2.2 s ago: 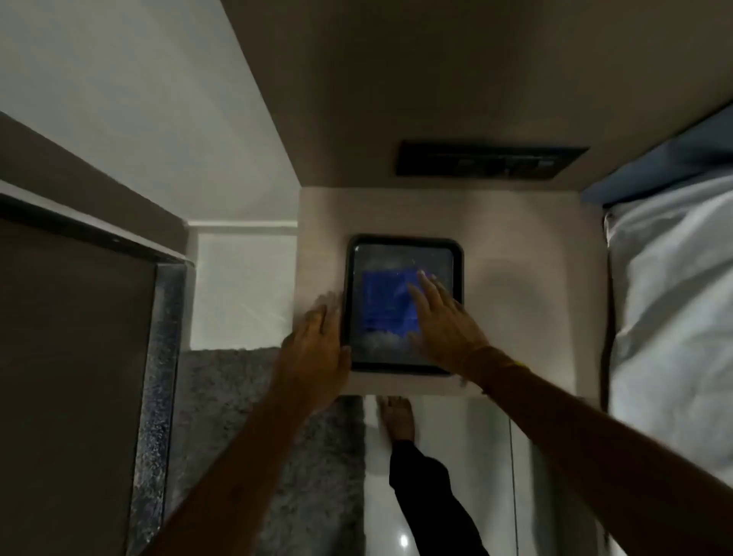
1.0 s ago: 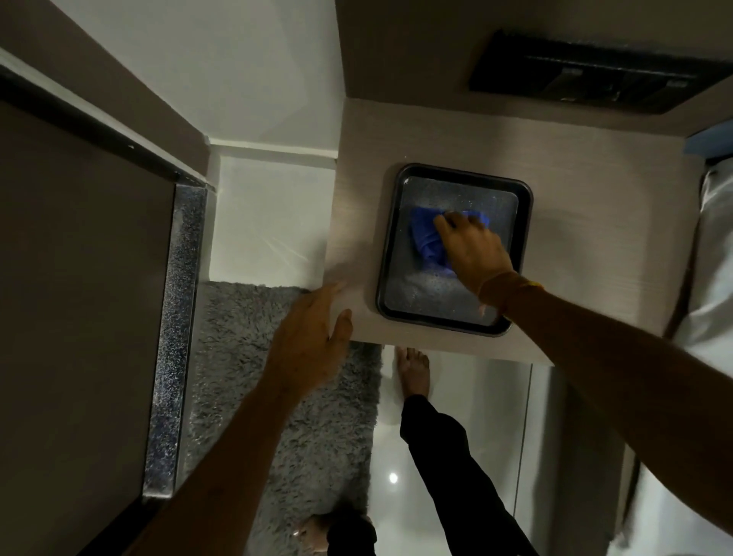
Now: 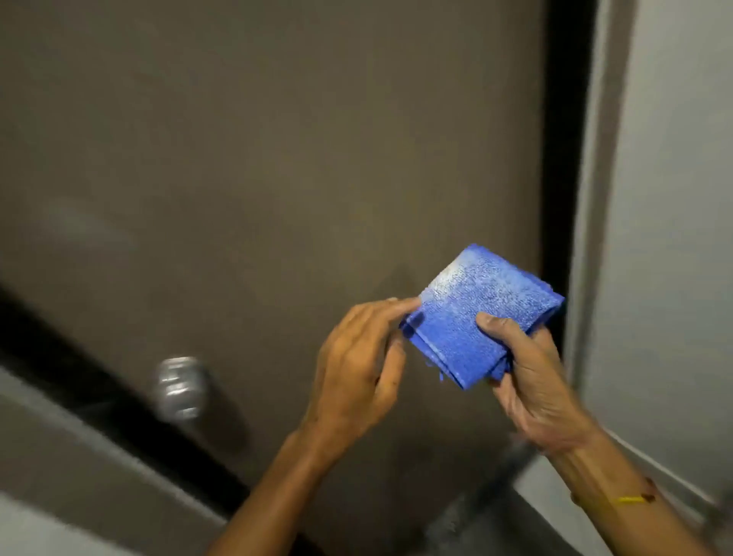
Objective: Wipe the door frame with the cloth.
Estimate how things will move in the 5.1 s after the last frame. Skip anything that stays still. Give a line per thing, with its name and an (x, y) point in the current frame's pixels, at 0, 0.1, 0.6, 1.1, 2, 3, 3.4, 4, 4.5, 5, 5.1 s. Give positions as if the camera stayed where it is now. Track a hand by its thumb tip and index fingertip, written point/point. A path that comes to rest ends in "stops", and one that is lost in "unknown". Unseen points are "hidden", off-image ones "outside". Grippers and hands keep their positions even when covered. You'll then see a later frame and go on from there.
blue cloth: (481, 312) (362, 276) outside outside outside outside outside outside outside outside outside
left hand: (393, 335)/(412, 300) (251, 334)/(278, 286) unknown
right hand: (477, 317)/(474, 287) (353, 285)/(356, 256) unknown

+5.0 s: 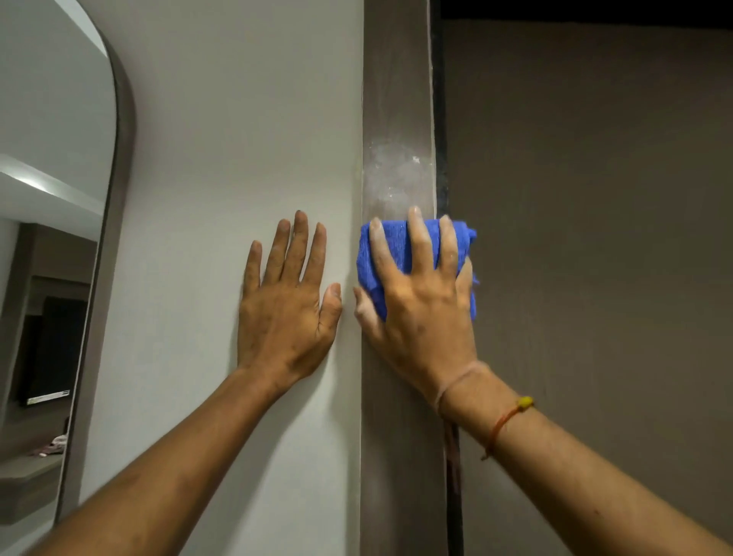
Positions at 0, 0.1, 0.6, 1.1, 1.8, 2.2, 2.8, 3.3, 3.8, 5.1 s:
blue cloth: (417, 268) (416, 230) (417, 221) (415, 239) (414, 210) (414, 313) (417, 286) (416, 306) (415, 252) outside
left hand: (334, 282)/(316, 222) (334, 285)/(318, 225) (336, 284)/(317, 224) (336, 285)/(318, 225) (333, 290)/(321, 231) (332, 293)/(319, 235) (332, 295)/(319, 237) (332, 296)/(317, 237) (332, 297)/(319, 237) outside
right hand: (357, 284)/(379, 224) (360, 248)/(380, 188) (359, 235)/(380, 173) (356, 253)/(378, 188) (355, 225)/(378, 163) (359, 335)/(378, 268) (360, 312)/(373, 245) (357, 335)/(374, 264) (352, 267)/(376, 202) outside

